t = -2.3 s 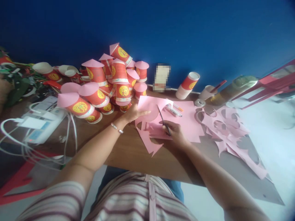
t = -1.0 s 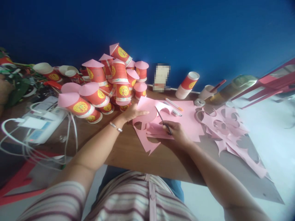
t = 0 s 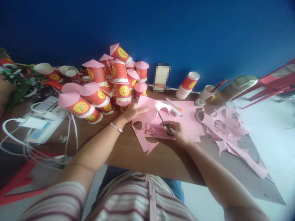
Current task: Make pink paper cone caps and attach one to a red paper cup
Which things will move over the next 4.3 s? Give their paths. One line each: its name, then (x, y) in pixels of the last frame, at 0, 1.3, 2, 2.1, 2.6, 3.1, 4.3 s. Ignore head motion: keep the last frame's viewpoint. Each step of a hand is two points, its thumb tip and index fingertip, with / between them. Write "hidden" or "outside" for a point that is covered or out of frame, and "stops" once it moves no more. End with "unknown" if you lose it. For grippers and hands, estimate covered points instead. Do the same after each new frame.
black-handled scissors: (163, 122) (162, 122) (164, 121) (165, 121) (168, 119) (169, 119) (166, 120)
pink paper sheet with curved cutouts: (148, 112) (148, 114) (150, 113) (152, 112) (157, 109) (160, 104) (154, 107)
left hand: (149, 109)/(148, 101) (148, 114)/(145, 106) (150, 107)/(148, 106) (148, 104)/(144, 98) (165, 136)/(159, 138) (154, 107)/(154, 111) (155, 110)/(148, 117)
right hand: (162, 127)/(161, 128) (161, 127)/(160, 129) (163, 125)/(161, 126) (164, 124)/(161, 124) stops

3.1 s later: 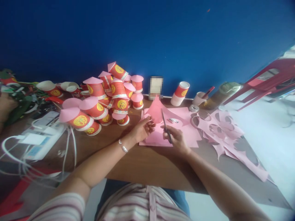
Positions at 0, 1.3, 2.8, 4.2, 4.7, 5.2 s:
pink paper sheet with curved cutouts: (156, 113) (150, 116) (142, 114) hidden (143, 114) (144, 113)
left hand: (150, 116)/(151, 119) (151, 119)/(146, 126) (148, 119)/(143, 119) unknown
right hand: (163, 133)/(160, 129) (160, 132)/(159, 130) (164, 125)/(163, 128) (170, 124)/(168, 122) (164, 133)/(164, 128) (164, 133)/(161, 127)

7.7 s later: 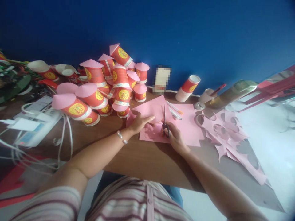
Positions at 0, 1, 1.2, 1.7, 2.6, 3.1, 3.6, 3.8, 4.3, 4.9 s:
left hand: (156, 116)/(154, 123) (155, 116)/(151, 121) (154, 115)/(151, 121) (153, 114)/(149, 118) (152, 114)/(148, 111) (151, 113)/(150, 116) (152, 111)/(150, 118) (151, 111)/(149, 115) (151, 110)/(148, 116) (152, 111)/(148, 113)

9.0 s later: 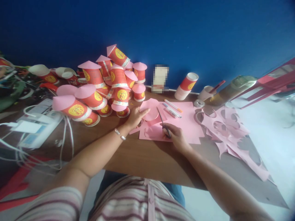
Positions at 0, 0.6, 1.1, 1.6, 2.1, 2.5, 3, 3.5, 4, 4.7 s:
left hand: (152, 109)/(147, 114) (150, 108)/(147, 114) (152, 110)/(147, 114) (149, 108)/(147, 113) (151, 111)/(150, 112) (150, 109)/(149, 112) (152, 110)/(151, 111) (150, 109)/(150, 109) (152, 111)/(151, 111) (149, 109)/(149, 109)

